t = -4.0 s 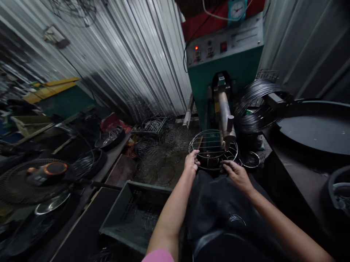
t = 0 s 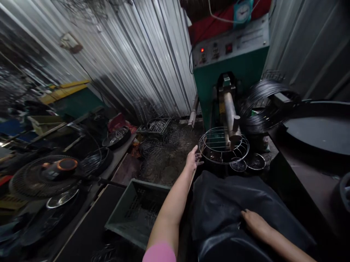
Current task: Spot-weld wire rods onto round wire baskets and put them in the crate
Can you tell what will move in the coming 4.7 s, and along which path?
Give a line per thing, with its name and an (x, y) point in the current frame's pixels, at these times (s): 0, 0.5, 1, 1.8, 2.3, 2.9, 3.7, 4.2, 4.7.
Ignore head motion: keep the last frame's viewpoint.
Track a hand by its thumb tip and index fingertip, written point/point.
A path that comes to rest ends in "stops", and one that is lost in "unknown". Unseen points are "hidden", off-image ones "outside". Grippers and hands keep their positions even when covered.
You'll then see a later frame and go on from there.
left hand: (197, 146)/(198, 150) (207, 142)/(204, 145) (206, 146)/(202, 149) (209, 146)/(202, 150) (210, 147)/(205, 151) (210, 145)/(203, 147) (208, 145)/(204, 148) (208, 145)/(205, 151) (202, 142)/(201, 148)
right hand: (248, 219)/(239, 219) (259, 220)/(258, 221) (271, 212)/(271, 213) (264, 206)/(266, 205) (258, 177)/(255, 176) (236, 158)/(234, 160) (235, 156)/(233, 156) (235, 156)/(234, 157) (266, 192)/(263, 192)

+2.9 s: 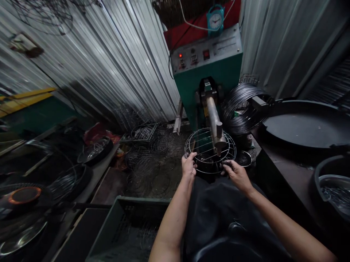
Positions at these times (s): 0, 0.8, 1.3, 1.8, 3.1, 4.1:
left hand: (196, 152)/(191, 154) (195, 151)/(191, 155) (195, 151)/(192, 158) (188, 149)/(188, 155) (195, 155)/(189, 158) (196, 151)/(191, 155)
right hand: (223, 164)/(222, 164) (222, 161)/(220, 161) (222, 161)/(221, 161) (254, 192)/(252, 192) (221, 166)/(220, 166) (222, 161)/(220, 161)

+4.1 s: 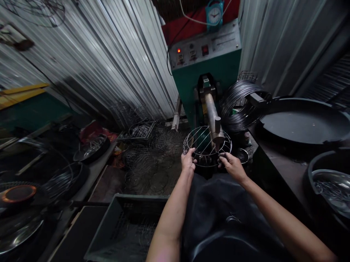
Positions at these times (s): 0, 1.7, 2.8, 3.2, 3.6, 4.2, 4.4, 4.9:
round wire basket: (207, 146) (208, 148) (207, 147) (207, 147) (208, 147) (206, 156) (205, 155) (207, 161)
left hand: (195, 147)/(189, 151) (197, 152)/(190, 153) (196, 150)/(190, 151) (196, 150)/(191, 152) (197, 150)/(192, 154) (194, 164)/(188, 168) (194, 165)/(187, 166) (191, 168)/(184, 163)
right hand: (220, 156)/(218, 157) (235, 168)/(232, 166) (220, 158)/(218, 158) (218, 155)/(217, 157) (239, 198)/(235, 198) (250, 210)/(246, 207) (252, 207)/(248, 204) (251, 204)/(246, 201)

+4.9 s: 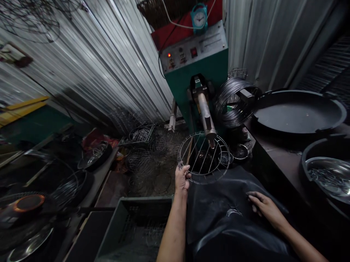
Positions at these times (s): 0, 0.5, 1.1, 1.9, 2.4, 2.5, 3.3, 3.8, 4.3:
round wire basket: (204, 158) (196, 144) (196, 140) (197, 138) (197, 138) (197, 138) (198, 138) (200, 145) (202, 159)
left hand: (189, 165)/(182, 162) (185, 153)/(177, 151) (185, 147)/(177, 142) (188, 143)/(179, 135) (185, 144)/(177, 139) (185, 143)/(177, 138) (186, 142)/(178, 137) (187, 146)/(181, 146) (187, 166)/(181, 170)
right hand: (249, 196)/(245, 194) (249, 196)/(246, 195) (249, 196)/(247, 195) (250, 196)/(247, 195) (249, 196)/(247, 196) (249, 196)/(247, 195) (249, 196)/(248, 195) (249, 195)/(246, 194) (253, 202)/(250, 201)

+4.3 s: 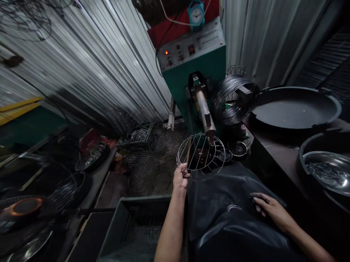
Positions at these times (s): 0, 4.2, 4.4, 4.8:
round wire basket: (201, 156) (186, 157) (191, 161) (202, 169)
left hand: (186, 163)/(181, 168) (172, 178)/(159, 163) (174, 177)/(164, 160) (186, 179)/(178, 163)

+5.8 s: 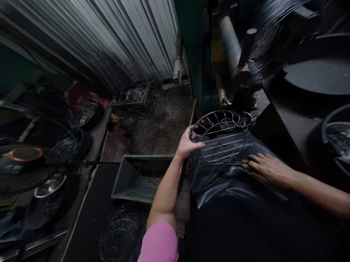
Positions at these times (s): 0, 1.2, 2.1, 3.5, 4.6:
round wire basket: (221, 136) (225, 147) (216, 132) (234, 138) (296, 119)
metal pliers: (244, 164) (240, 173) (249, 157) (244, 154) (270, 155)
left hand: (207, 145)/(199, 127) (212, 158)/(205, 136) (211, 152)/(191, 140) (230, 162)/(206, 147) (276, 139)/(284, 113)
right hand: (249, 171)/(248, 167) (240, 182)/(248, 181) (256, 165)/(253, 159) (251, 161)/(246, 158) (250, 152)/(255, 147)

